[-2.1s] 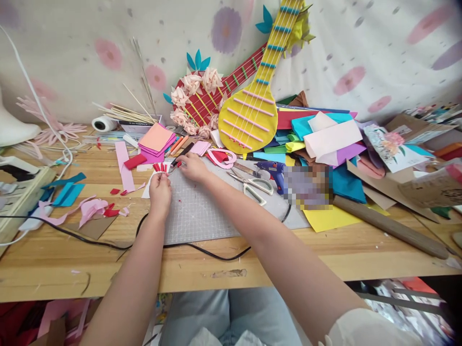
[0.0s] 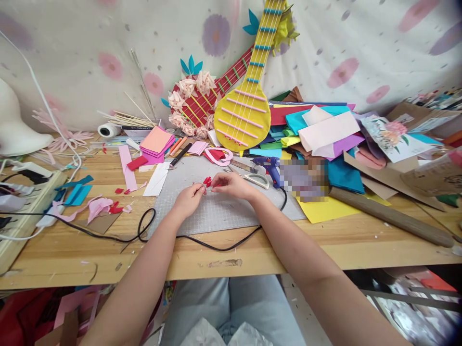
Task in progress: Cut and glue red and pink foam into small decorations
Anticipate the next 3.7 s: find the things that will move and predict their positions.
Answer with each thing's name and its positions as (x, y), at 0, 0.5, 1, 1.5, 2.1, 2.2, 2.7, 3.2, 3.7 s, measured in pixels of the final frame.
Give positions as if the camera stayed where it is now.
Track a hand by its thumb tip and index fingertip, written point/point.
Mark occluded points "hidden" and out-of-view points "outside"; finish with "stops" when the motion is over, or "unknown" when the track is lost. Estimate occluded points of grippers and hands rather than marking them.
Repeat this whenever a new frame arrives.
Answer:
bunch of small red foam pieces: (207, 182) (208, 177) (207, 176) (205, 177) (225, 170) (227, 169) (257, 160) (234, 164) (222, 175)
left hand: (206, 189)/(205, 196) (211, 181)/(209, 191) (212, 181)/(211, 188) (210, 181)/(211, 185) (210, 186)/(210, 176) (201, 185)/(201, 175) (239, 197)/(235, 183) (221, 188)/(219, 175) (188, 173)/(188, 167)
right hand: (212, 191)/(213, 187) (214, 173)/(208, 169) (211, 175)/(202, 165) (211, 173)/(207, 161) (214, 169)/(209, 174) (216, 168)/(214, 175) (251, 151)/(247, 162) (227, 161)/(228, 170) (220, 177)/(220, 179)

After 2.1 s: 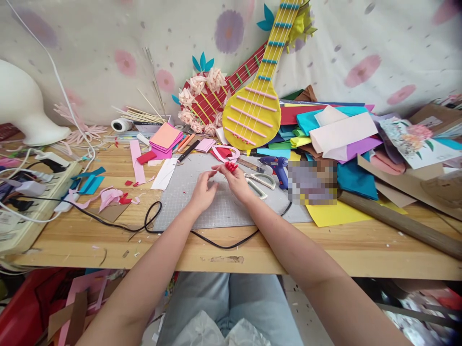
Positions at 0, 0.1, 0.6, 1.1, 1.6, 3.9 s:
bunch of small red foam pieces: (231, 167) (234, 166) (264, 159) (241, 162) (228, 172) (289, 104)
yellow craft lute: (253, 114) (253, 114) (253, 114) (253, 114) (253, 114) (241, 98)
stack of pink foam squares: (205, 145) (205, 145) (205, 145) (205, 145) (205, 145) (169, 154)
left hand: (215, 182)/(216, 173) (207, 181)/(207, 172) (244, 195)/(240, 181) (226, 185)/(225, 172) (195, 169)/(195, 163) (172, 163)/(167, 159)
right hand: (220, 166)/(215, 171) (222, 164)/(220, 172) (259, 150)/(254, 161) (234, 159)/(234, 168) (226, 174)/(226, 176) (266, 107)/(268, 100)

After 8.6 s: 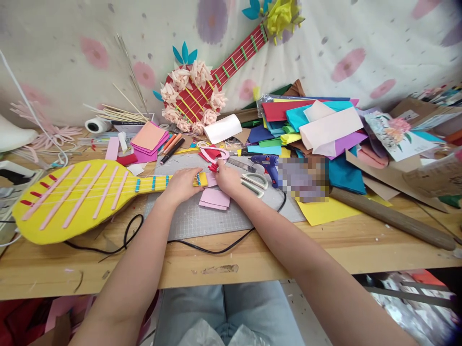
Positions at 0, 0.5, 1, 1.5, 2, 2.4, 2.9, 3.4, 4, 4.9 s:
bunch of small red foam pieces: (213, 167) (221, 169) (220, 176) stops
yellow craft lute: (76, 198) (62, 201) (66, 198) (54, 202) (52, 207) stops
single pink foam square: (212, 179) (204, 179) (204, 179) (204, 179) (205, 180) (206, 180) (188, 149) (201, 175) (202, 176) (204, 180)
curved pink foam cutout: (214, 155) (214, 155) (214, 155) (212, 152) (220, 141) (238, 119) (235, 106) (227, 139) (220, 145) (212, 152)
left hand: (202, 187)/(202, 171) (195, 189)/(195, 174) (197, 182)/(195, 161) (185, 191)/(190, 174) (198, 181)/(196, 174) (200, 184)/(199, 174) (193, 155)/(191, 149) (209, 178)/(206, 168) (205, 177)/(206, 173) (205, 178)/(204, 168)
right hand: (218, 171)/(217, 166) (227, 172)/(225, 168) (226, 159)/(228, 154) (221, 155)/(223, 148) (234, 146)/(230, 141) (237, 129)/(232, 127) (234, 124)/(229, 119) (227, 156)/(222, 149) (222, 163)/(217, 156) (214, 173)/(207, 163)

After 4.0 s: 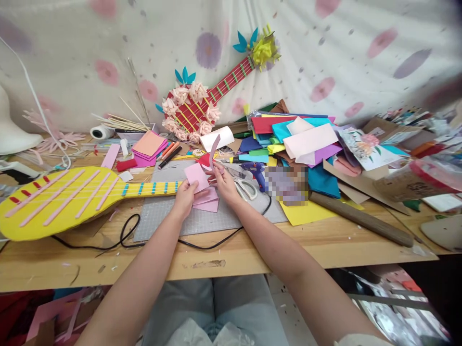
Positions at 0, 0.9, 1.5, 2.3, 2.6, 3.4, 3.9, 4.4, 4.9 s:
single pink foam square: (196, 177) (198, 180) (193, 181) (194, 181) (194, 181) (192, 179) (193, 180) (188, 179) (187, 178)
curved pink foam cutout: (214, 152) (208, 158) (210, 160) (208, 164) (207, 164) (205, 163) (205, 163) (206, 161) (210, 174)
left hand: (200, 180)/(201, 177) (200, 181)/(199, 172) (200, 182)/(198, 175) (200, 182)/(198, 175) (200, 182)/(198, 176) (199, 180)/(197, 174) (201, 182)/(196, 175) (195, 180)/(193, 175) (194, 179)/(190, 173)
right hand: (215, 168)/(211, 162) (208, 177)/(202, 168) (208, 178)/(203, 170) (207, 183)/(201, 173) (206, 186)/(201, 173) (205, 185)/(201, 173) (205, 186)/(202, 172) (211, 180)/(207, 174) (216, 178)/(216, 178)

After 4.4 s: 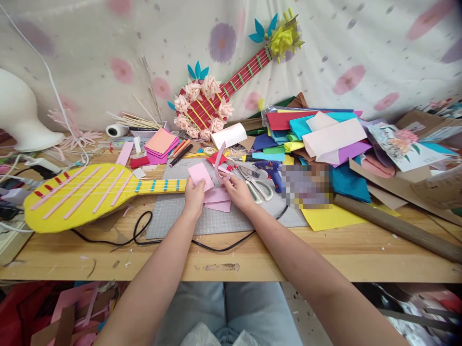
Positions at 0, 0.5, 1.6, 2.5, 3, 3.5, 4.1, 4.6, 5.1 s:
curved pink foam cutout: (219, 159) (222, 172) (227, 175) stops
blue hot glue gun: (271, 169) (271, 169) (263, 165) (240, 180) (242, 180) (244, 179) (239, 183) (248, 175) (249, 175)
right hand: (223, 179)/(218, 173) (228, 177)/(228, 177) (254, 172)/(253, 176) (236, 189)/(240, 192) unknown

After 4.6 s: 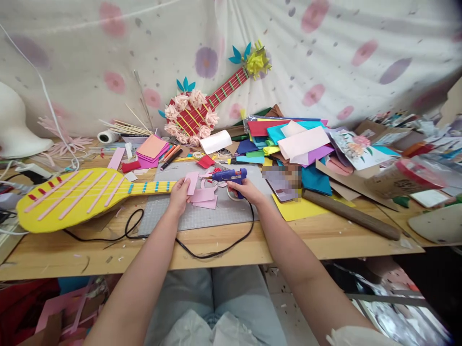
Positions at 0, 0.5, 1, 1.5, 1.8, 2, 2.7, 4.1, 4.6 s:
blue hot glue gun: (230, 176) (228, 176) (220, 180) (221, 183) (224, 181) (224, 181) (225, 180) (248, 165) (254, 170)
right hand: (227, 182)/(230, 188) (227, 182)/(229, 187) (221, 188)/(224, 189) (219, 190)/(225, 191) (221, 188)/(225, 191) (220, 189)/(226, 191) (222, 188)/(226, 190) (240, 170)/(242, 176) (247, 172)/(255, 173)

